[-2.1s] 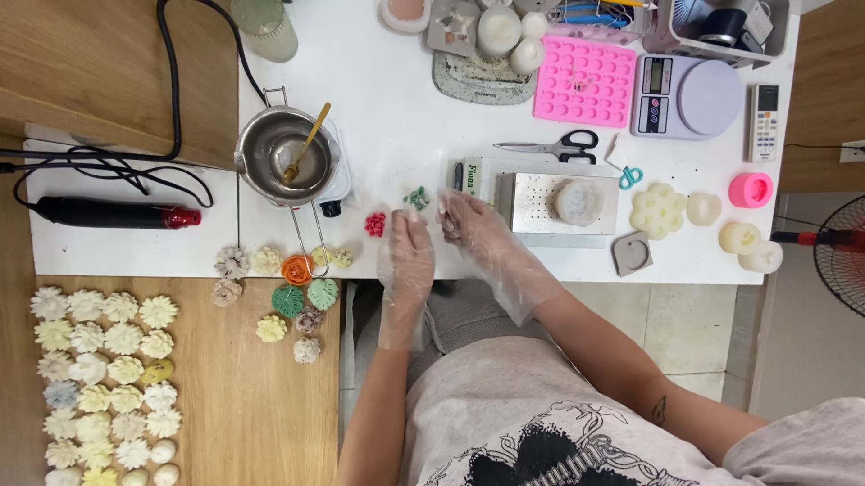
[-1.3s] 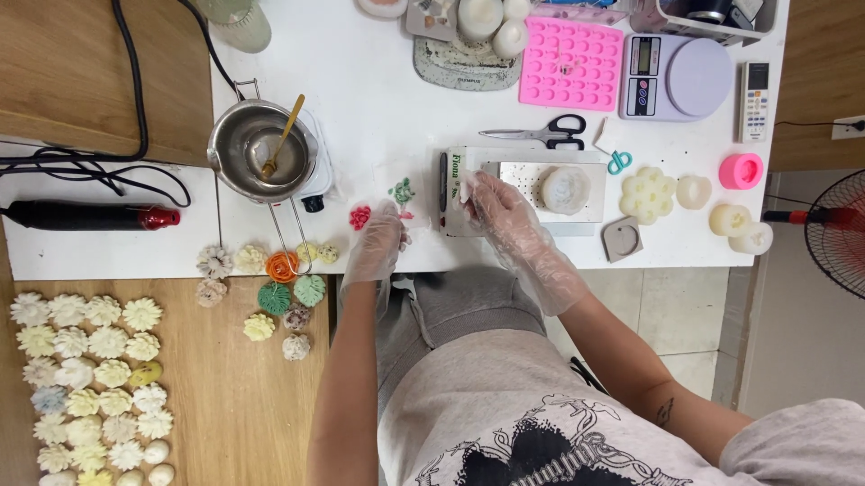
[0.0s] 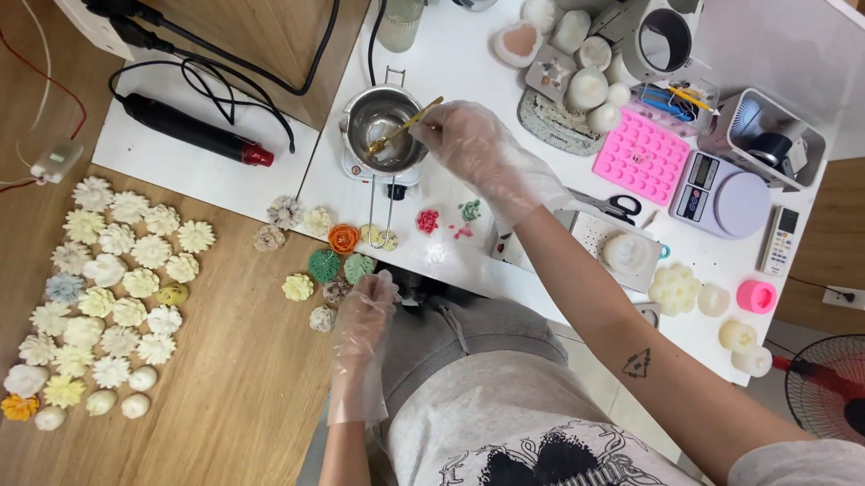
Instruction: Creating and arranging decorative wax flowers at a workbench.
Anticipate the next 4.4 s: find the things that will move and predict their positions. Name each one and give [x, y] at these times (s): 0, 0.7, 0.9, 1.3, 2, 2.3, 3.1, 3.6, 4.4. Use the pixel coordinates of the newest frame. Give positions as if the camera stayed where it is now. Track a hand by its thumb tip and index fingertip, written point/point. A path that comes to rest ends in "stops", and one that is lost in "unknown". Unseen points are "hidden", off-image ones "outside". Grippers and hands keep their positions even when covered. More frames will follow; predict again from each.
red wax flower: [427, 220] [431, 223] [435, 223] [452, 230] [476, 227] [488, 226] [465, 224] [474, 193] [491, 188]
left hand: [389, 280]/[386, 285] [411, 272]/[407, 286] [410, 269]/[406, 278] [439, 224]/[436, 211] [480, 202]/[480, 218] [484, 197]/[488, 210] [462, 203]/[473, 216] [486, 197]/[475, 186] [503, 232]/[504, 208]
right hand: [417, 128]/[422, 125] [431, 235]/[434, 183] [434, 226]/[440, 217] [449, 248]/[458, 219] [495, 224]/[489, 232] [495, 215]/[486, 238] [563, 204]/[547, 230] [578, 204]/[556, 227] [528, 218]/[524, 227]

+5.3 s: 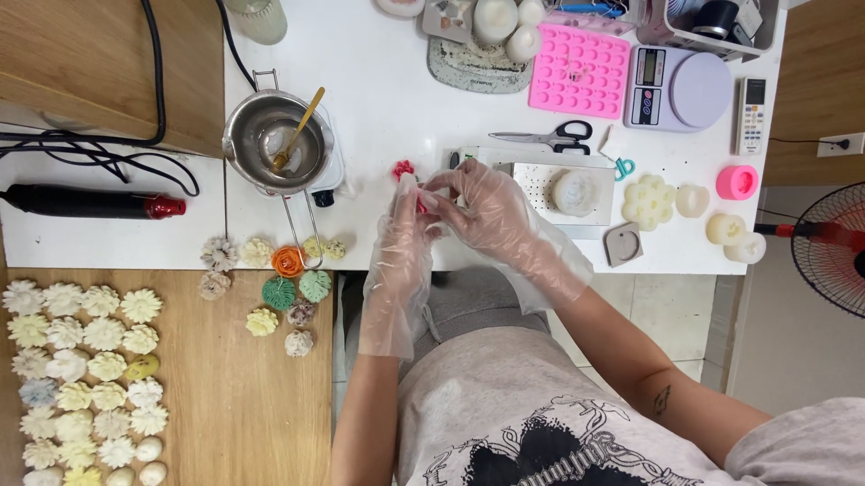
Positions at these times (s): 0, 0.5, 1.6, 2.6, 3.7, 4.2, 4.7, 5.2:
white wax scrap with pink bits: [423, 204] [420, 208] hidden [442, 198] [439, 187] [440, 187] [434, 191] hidden
left hand: [408, 187]/[443, 199] [410, 188]/[421, 166] [425, 202]/[391, 172] [434, 197]/[437, 171] [401, 192]/[416, 198] [407, 206]/[414, 191] [420, 184]/[436, 211] [431, 240]/[428, 237]
right hand: [428, 198]/[434, 187] [429, 206]/[431, 191] [435, 202]/[439, 197] [450, 194]/[447, 210] [451, 182]/[452, 189] [456, 187]/[452, 190] [448, 185]/[447, 190] [442, 235]/[445, 233]

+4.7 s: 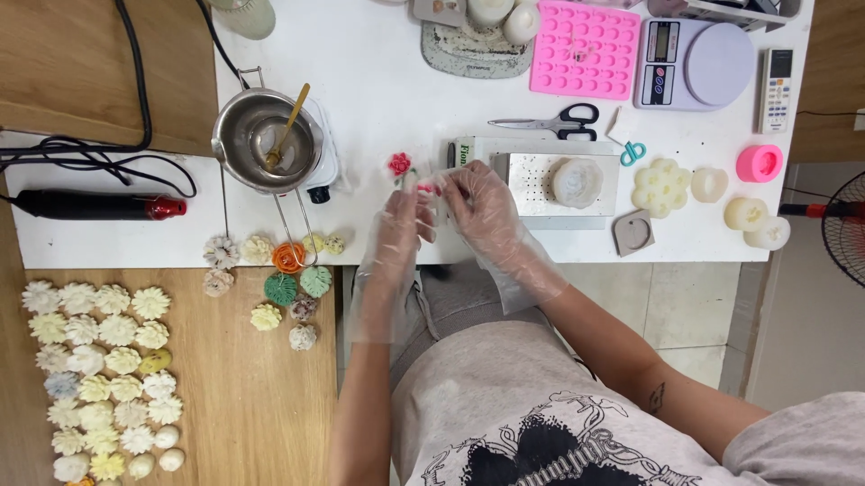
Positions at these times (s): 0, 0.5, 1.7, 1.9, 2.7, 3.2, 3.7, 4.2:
white wax scrap with pink bits: [428, 188] hidden [437, 217] [441, 212] [452, 203] [434, 206] [457, 233] [451, 231]
left hand: [415, 180]/[433, 207] [432, 235]/[429, 232] [415, 206]/[429, 216] [412, 208]/[419, 217] [390, 204]/[397, 218] [433, 209]/[426, 203] [465, 248]/[453, 245] [446, 248]/[438, 231]
right hand: [442, 182]/[441, 186] [438, 232]/[441, 230] [442, 209]/[440, 226] [444, 200]/[444, 215] [458, 197]/[455, 205] [439, 211]/[440, 218] [460, 236]/[467, 221] [456, 235]/[452, 231]

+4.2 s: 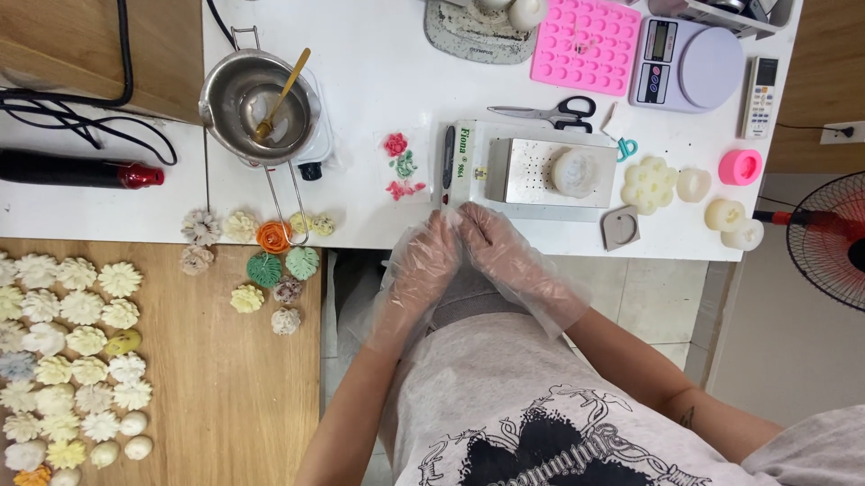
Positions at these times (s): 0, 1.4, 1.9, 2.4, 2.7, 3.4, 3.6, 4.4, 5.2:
white wax scrap with pink bits: [451, 216] [446, 199] [450, 207] [455, 201] [446, 198] [454, 191] [450, 192] [448, 213] [472, 197]
left hand: [446, 234]/[438, 216] [446, 209]/[446, 201] [454, 208]/[463, 229] [458, 216]/[459, 202] [441, 209]/[440, 195] [452, 201]/[457, 220] [451, 200]/[453, 198] [446, 219]/[454, 221] [402, 175]/[420, 184]
right hand: [459, 220]/[453, 216] [456, 208]/[451, 200] [455, 214]/[461, 225] [463, 203]/[461, 213] [452, 200]/[447, 202] [461, 192]/[457, 197] [457, 193]/[454, 196] [458, 237]/[462, 225] [475, 194]/[460, 202]

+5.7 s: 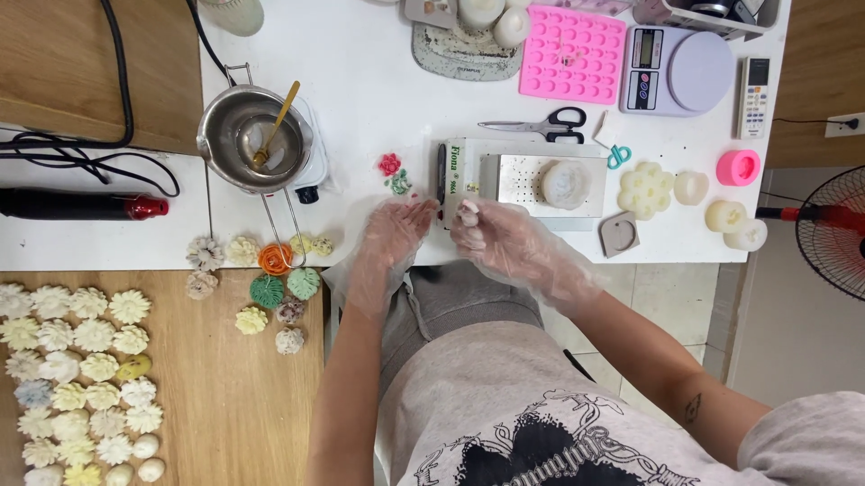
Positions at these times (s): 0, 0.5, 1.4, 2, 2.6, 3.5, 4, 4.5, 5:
white wax scrap with pink bits: [468, 213] [448, 220] [428, 237] [449, 215] [476, 196] [316, 104] hidden hidden hidden
left hand: [400, 204]/[420, 200] [404, 226]/[416, 235] [424, 245]/[417, 239] [398, 209]/[408, 226] [391, 207]/[407, 218] [375, 244]/[387, 247] [386, 238]/[396, 242] stops
right hand: [469, 199]/[473, 219] [457, 205]/[449, 204] [438, 242]/[435, 240] [451, 213]/[444, 220] [472, 190]/[467, 205] [312, 108]/[311, 98] [403, 148]/[382, 136] [399, 157]/[397, 134] [389, 170]/[399, 149]

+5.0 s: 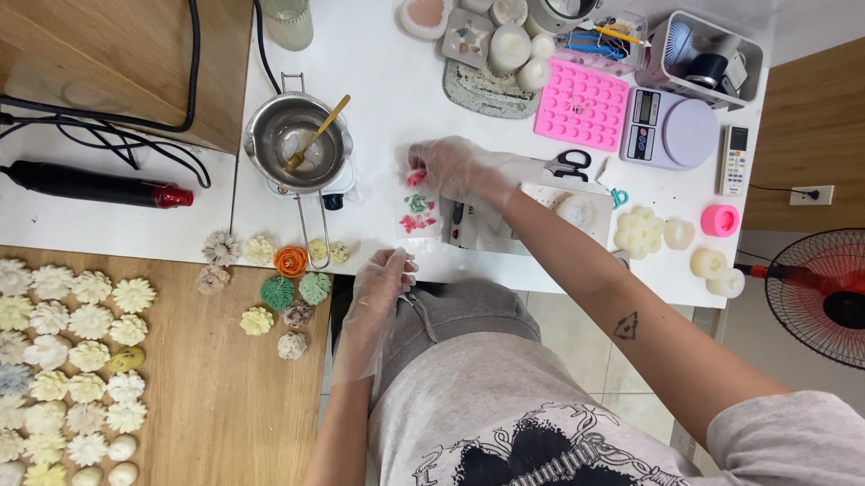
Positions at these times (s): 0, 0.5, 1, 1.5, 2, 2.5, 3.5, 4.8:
red wax flower: [415, 175] [411, 184] [408, 181] [426, 169] [426, 190] [402, 214] hidden [412, 243]
left hand: [402, 252]/[409, 258] [412, 186]/[419, 181] [392, 176]/[412, 174] [401, 157]/[431, 175] [394, 148]/[435, 182] [395, 160]/[417, 192] [438, 206]/[450, 207] [411, 224]/[429, 231]
right hand: [412, 188]/[422, 170] [422, 207]/[422, 179] [455, 165]/[448, 157] [439, 206]/[436, 183] [448, 190]/[443, 186] [441, 174]/[438, 181] [466, 205]/[456, 200] [526, 162]/[516, 193]

